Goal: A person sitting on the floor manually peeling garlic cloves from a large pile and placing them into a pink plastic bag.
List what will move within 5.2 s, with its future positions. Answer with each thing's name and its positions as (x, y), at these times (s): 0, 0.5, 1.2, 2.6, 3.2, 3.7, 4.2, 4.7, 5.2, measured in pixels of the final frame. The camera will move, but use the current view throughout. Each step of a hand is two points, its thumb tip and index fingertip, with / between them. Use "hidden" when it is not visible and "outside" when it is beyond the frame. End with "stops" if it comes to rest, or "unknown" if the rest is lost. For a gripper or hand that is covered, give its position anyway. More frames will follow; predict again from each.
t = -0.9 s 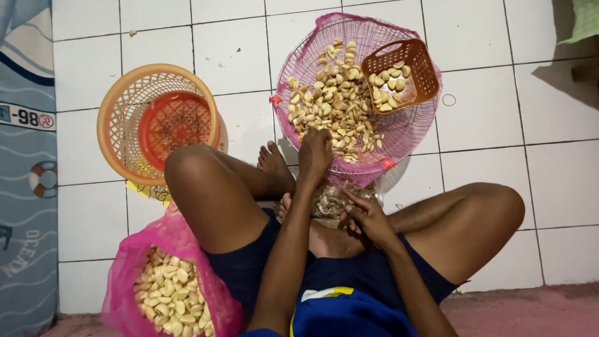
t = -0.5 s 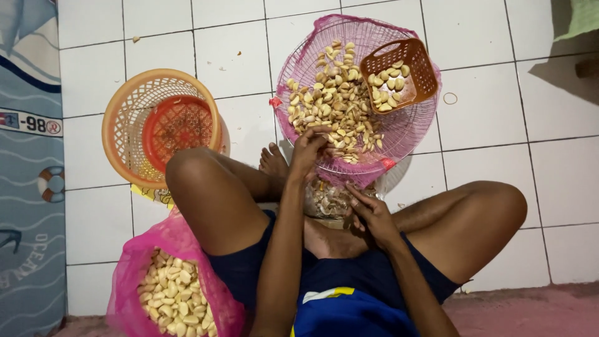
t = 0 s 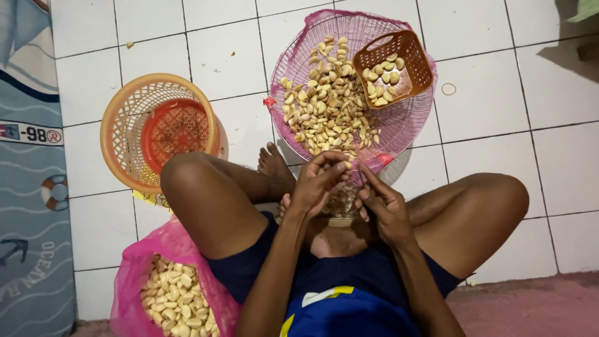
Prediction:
small knife: (364, 183) (352, 186) (354, 185) (357, 190) (355, 188) (350, 189) (353, 185) (360, 183) (350, 190)
garlic clove: (347, 165) (341, 176) (343, 172) (341, 176) (342, 175) (337, 175) stops
left hand: (343, 165)/(344, 156) (339, 178)/(337, 170) (337, 172)/(339, 167) (335, 174)/(342, 168) (341, 180)/(341, 168) (338, 181)/(339, 169) (340, 184)/(338, 170) stops
right hand: (362, 192)/(363, 163) (352, 194)/(348, 171) (354, 193)/(351, 171) (359, 197)/(353, 174) (359, 197)/(355, 174) (353, 200)/(349, 175) (358, 194)/(350, 170) (363, 195)/(358, 168) (352, 203)/(347, 174)

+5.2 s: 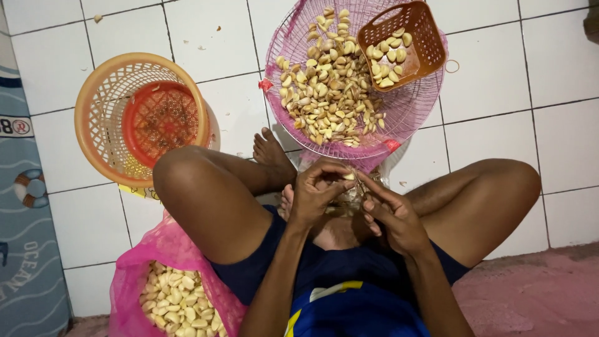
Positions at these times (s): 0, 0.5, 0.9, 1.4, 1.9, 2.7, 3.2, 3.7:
garlic clove: (349, 176) (351, 174) (348, 171) (322, 148) hidden hidden hidden hidden
garlic clove: hidden hidden hidden hidden hidden (350, 140) (359, 175) (355, 178)
left hand: (355, 184)/(348, 172) (353, 182)/(351, 169) (342, 175)/(346, 167) (321, 146)/(325, 140) (322, 131)/(322, 121) (347, 141)/(348, 133) (351, 175)/(356, 167) (349, 177)/(356, 167)
right hand: (365, 204)/(359, 172) (370, 197)/(363, 170) (372, 200)/(362, 173) (374, 192)/(368, 166) (353, 197)/(347, 179) (365, 195)/(361, 174) stops

